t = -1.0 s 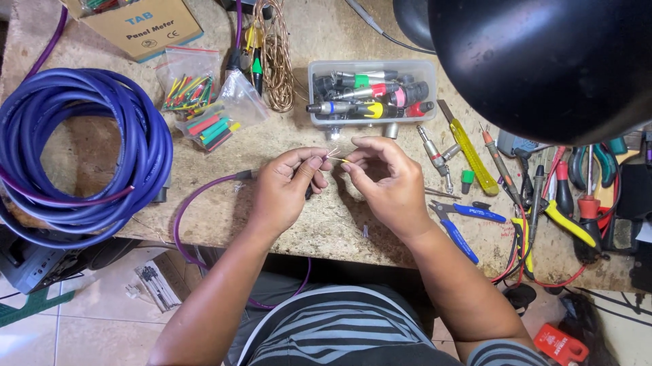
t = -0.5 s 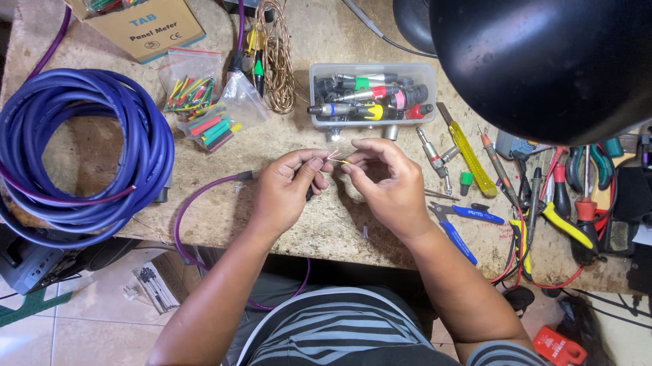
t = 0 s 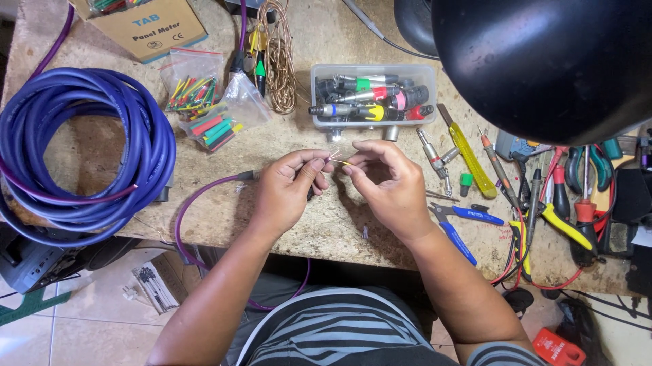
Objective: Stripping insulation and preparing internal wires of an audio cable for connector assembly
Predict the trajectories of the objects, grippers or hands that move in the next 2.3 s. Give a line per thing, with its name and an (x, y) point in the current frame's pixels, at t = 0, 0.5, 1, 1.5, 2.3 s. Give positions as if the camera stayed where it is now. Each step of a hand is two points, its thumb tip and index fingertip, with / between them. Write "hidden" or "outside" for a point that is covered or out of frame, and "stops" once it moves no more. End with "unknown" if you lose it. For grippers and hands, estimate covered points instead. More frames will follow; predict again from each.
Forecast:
left hand: (319, 160)/(328, 153) (322, 163)/(332, 156) (326, 169)/(336, 163) stops
right hand: (348, 167)/(355, 144) (348, 170)/(353, 144) (350, 178)/(348, 144) (346, 178)/(350, 165) (350, 182)/(362, 146)

